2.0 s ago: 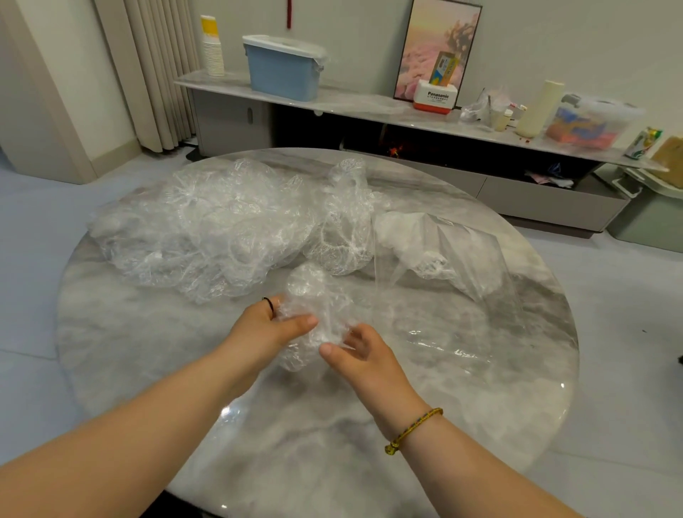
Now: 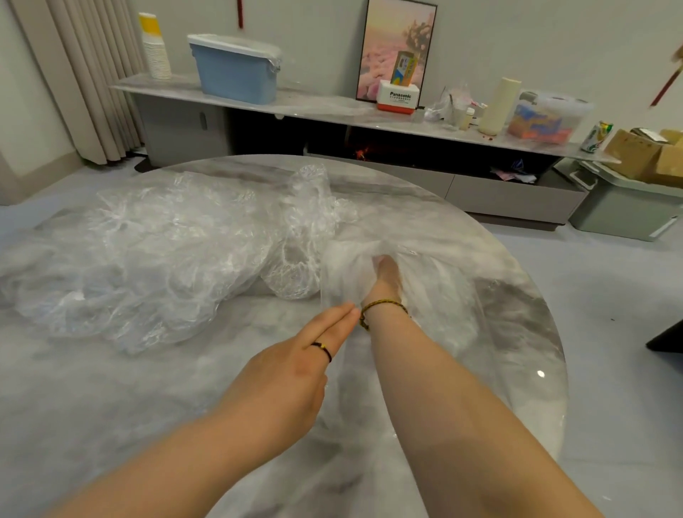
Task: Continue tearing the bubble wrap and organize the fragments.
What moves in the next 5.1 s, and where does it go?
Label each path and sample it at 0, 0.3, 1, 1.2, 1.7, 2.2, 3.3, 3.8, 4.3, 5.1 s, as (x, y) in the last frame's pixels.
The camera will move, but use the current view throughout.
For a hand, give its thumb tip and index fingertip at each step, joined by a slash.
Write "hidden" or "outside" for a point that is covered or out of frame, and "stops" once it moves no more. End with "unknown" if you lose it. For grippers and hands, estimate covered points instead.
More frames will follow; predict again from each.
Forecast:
crumpled clear plastic cover: hidden (348, 259) (346, 252) (353, 247) (372, 246) (372, 246) hidden hidden hidden hidden
crumpled clear plastic cover: (295, 264) (295, 264) (295, 264) (295, 264) (295, 264) (295, 264) (253, 316) (233, 456) (246, 451) (257, 434)
clear plastic bag: (406, 320) (402, 311) (403, 305) (409, 304) (423, 294) stops
left hand: (331, 363)/(355, 301) (311, 409)/(344, 304) (328, 358)/(345, 295) (323, 353)/(342, 298) (346, 334)/(356, 296) (234, 382)/(238, 329) (221, 387)/(188, 300) (230, 506)/(259, 444) (229, 496)/(260, 463) (190, 383)/(208, 394)

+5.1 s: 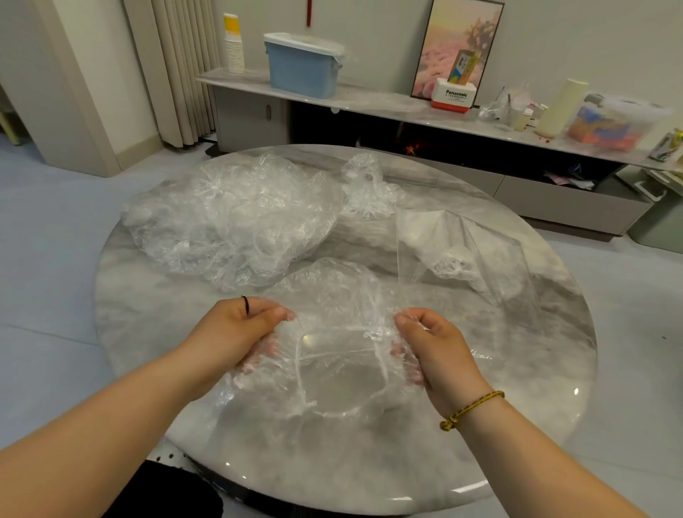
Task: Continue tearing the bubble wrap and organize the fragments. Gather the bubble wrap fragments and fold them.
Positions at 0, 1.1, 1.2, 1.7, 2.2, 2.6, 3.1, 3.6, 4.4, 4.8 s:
crumpled clear plastic cover: (329, 347) (324, 362) (327, 362) (323, 353) (317, 355) (311, 358) (316, 365) (309, 372) (325, 358) (324, 356)
left hand: (281, 306)/(294, 315) (324, 450)/(332, 328) (322, 439)/(324, 345) (303, 385)/(297, 411) (274, 339)/(263, 345) (312, 368)/(311, 349) (306, 414)/(318, 336) (317, 347)/(314, 343) (273, 382)/(320, 349) (299, 354)/(297, 348)
right hand: (392, 314)/(393, 319) (368, 355)/(368, 370) (369, 351)/(371, 367) (375, 368)/(368, 373) (375, 340)/(378, 353) (375, 348)/(372, 338) (338, 356)/(339, 376) (329, 393)/(324, 371) (325, 389)/(324, 400) (354, 363)/(345, 361)

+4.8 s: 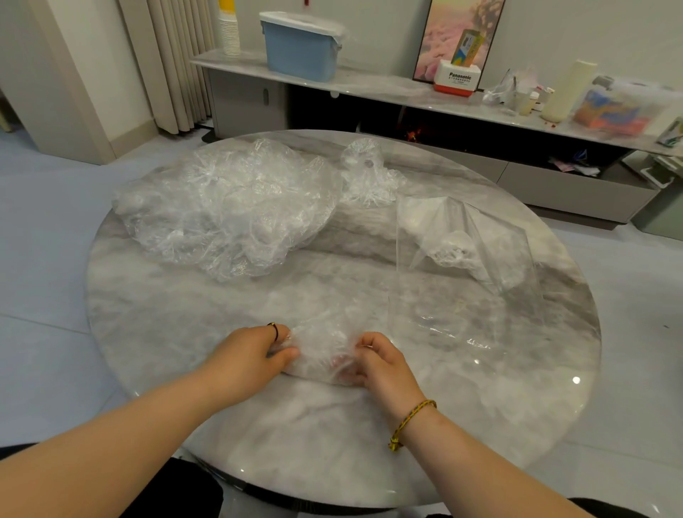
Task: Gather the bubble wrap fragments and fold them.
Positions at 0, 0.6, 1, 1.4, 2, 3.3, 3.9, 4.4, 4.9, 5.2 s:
crumpled clear plastic cover: (322, 347) (335, 348) (320, 351) (321, 350) (322, 347) (473, 305) (451, 300) (426, 274) (407, 255) (409, 248)
clear plastic bag: (462, 264) (462, 264) (462, 264) (462, 264) (462, 264) (462, 264) (463, 271) (459, 285) (455, 276) (455, 276)
left hand: (297, 345)/(295, 338) (323, 357)/(320, 346) (325, 369)/(322, 310) (325, 365)/(323, 301) (324, 336)/(311, 294) (404, 280)/(408, 285) (385, 297)/(399, 249) (393, 329)/(412, 266) (379, 324)/(397, 262) (376, 323)/(390, 258)
right hand: (353, 354)/(344, 352) (343, 331)/(348, 347) (325, 313)/(321, 284) (324, 332)/(324, 300) (340, 327)/(338, 301) (478, 311)/(493, 312) (478, 305)/(467, 310) (447, 279)/(442, 273) (419, 256)/(422, 259) (401, 256)/(391, 246)

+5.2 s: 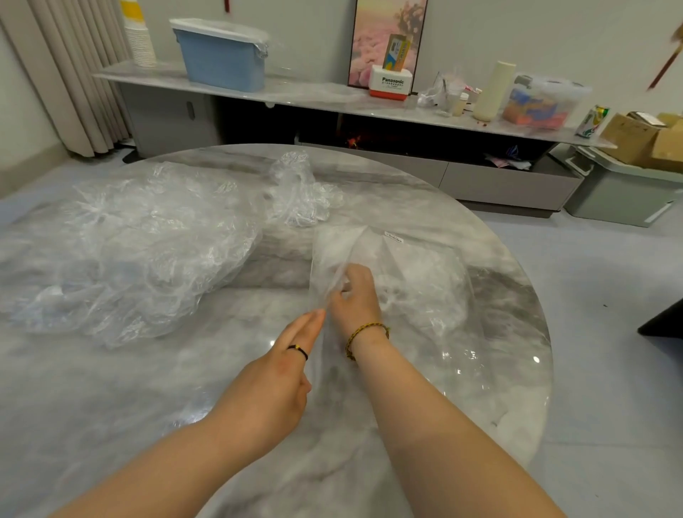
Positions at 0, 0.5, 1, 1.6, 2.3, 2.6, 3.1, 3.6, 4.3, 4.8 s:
crumpled clear plastic cover: (344, 276) (353, 266) (354, 271) (354, 271) hidden hidden hidden hidden hidden hidden
crumpled clear plastic cover: hidden hidden hidden (184, 274) (171, 275) (163, 326) (178, 371) (224, 420) (208, 444) (190, 422)
left hand: (307, 378)/(314, 299) (303, 369)/(323, 302) (289, 333)/(309, 318) (124, 403)/(107, 342) (123, 401)/(107, 342) (131, 355)/(124, 311) (143, 341)/(161, 326) (189, 471)/(225, 487) (183, 397)/(183, 377) (124, 367)/(98, 353)
right hand: (335, 286)/(324, 275) (343, 278)/(348, 256) (372, 291)/(359, 285) (179, 310)/(183, 254) (185, 270)/(184, 273) (206, 337)/(191, 356) (197, 407)/(205, 383) (286, 397)/(263, 392) (268, 495)/(236, 449) (269, 470)/(252, 470)

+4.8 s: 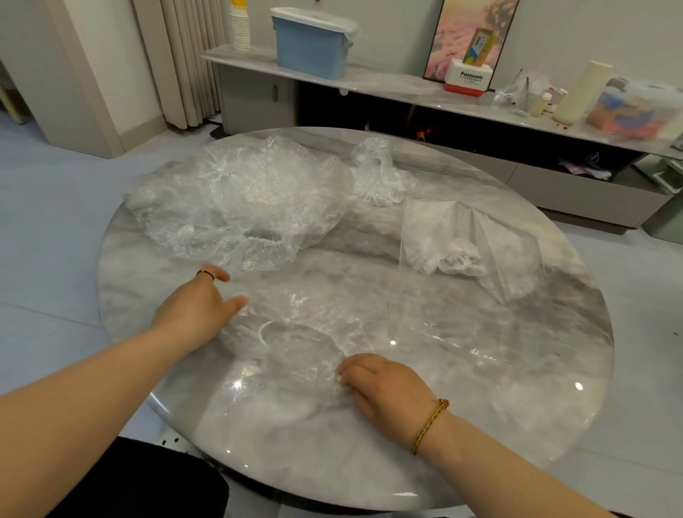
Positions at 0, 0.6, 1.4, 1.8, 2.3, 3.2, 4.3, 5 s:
crumpled clear plastic cover: (293, 340) (318, 332) (310, 349) (314, 335) (322, 343) (341, 343) (320, 349) (322, 349)
left hand: (246, 291)/(227, 278) (295, 360)/(291, 364) (257, 368)/(264, 367) (257, 336)/(253, 337) (283, 310)/(272, 329) (339, 351)/(341, 305) (299, 330)/(297, 332) (312, 371)/(308, 325)
right hand: (354, 385)/(339, 385) (338, 396)/(333, 376) (379, 370)/(378, 377) (376, 356)/(382, 368) (380, 329)/(379, 339) (375, 340)/(358, 312) (299, 422)/(286, 400) (346, 334)/(347, 344)

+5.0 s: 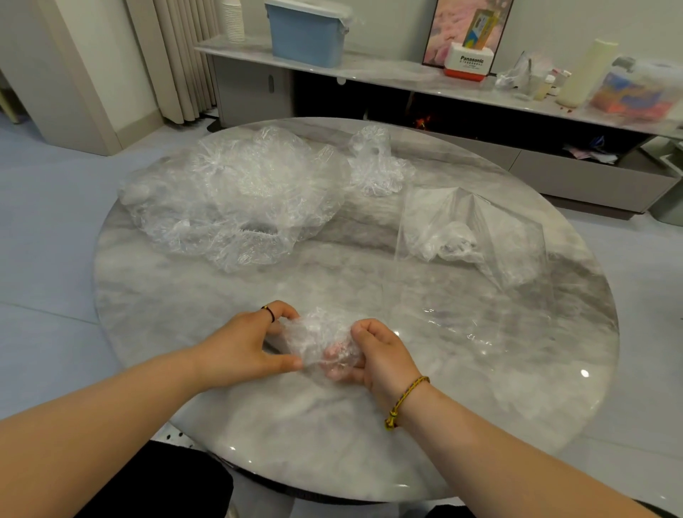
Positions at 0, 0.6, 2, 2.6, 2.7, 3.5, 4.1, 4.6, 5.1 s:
crumpled clear plastic cover: (320, 342) (323, 342) (318, 339) (397, 296) (432, 280) (436, 261) (428, 231) (437, 237) (443, 239)
clear plastic bag: (470, 256) (470, 256) (470, 256) (470, 256) (470, 256) (472, 255) (471, 248) (485, 247) (485, 247)
left hand: (310, 363)/(305, 317) (312, 325)/(319, 307) (315, 341)/(294, 335) (373, 289)/(377, 291) (376, 262)/(388, 275) (393, 288)/(404, 254) (397, 292)/(413, 255) (424, 304)/(425, 261) (375, 299)/(381, 263)
right hand: (344, 326)/(345, 336) (354, 333)/(347, 330) (359, 317)/(349, 311) (412, 280)/(413, 290) (445, 269)/(438, 263) (459, 252)/(457, 241) (426, 246)/(418, 255) (427, 241)/(432, 226) (440, 258)/(447, 269)

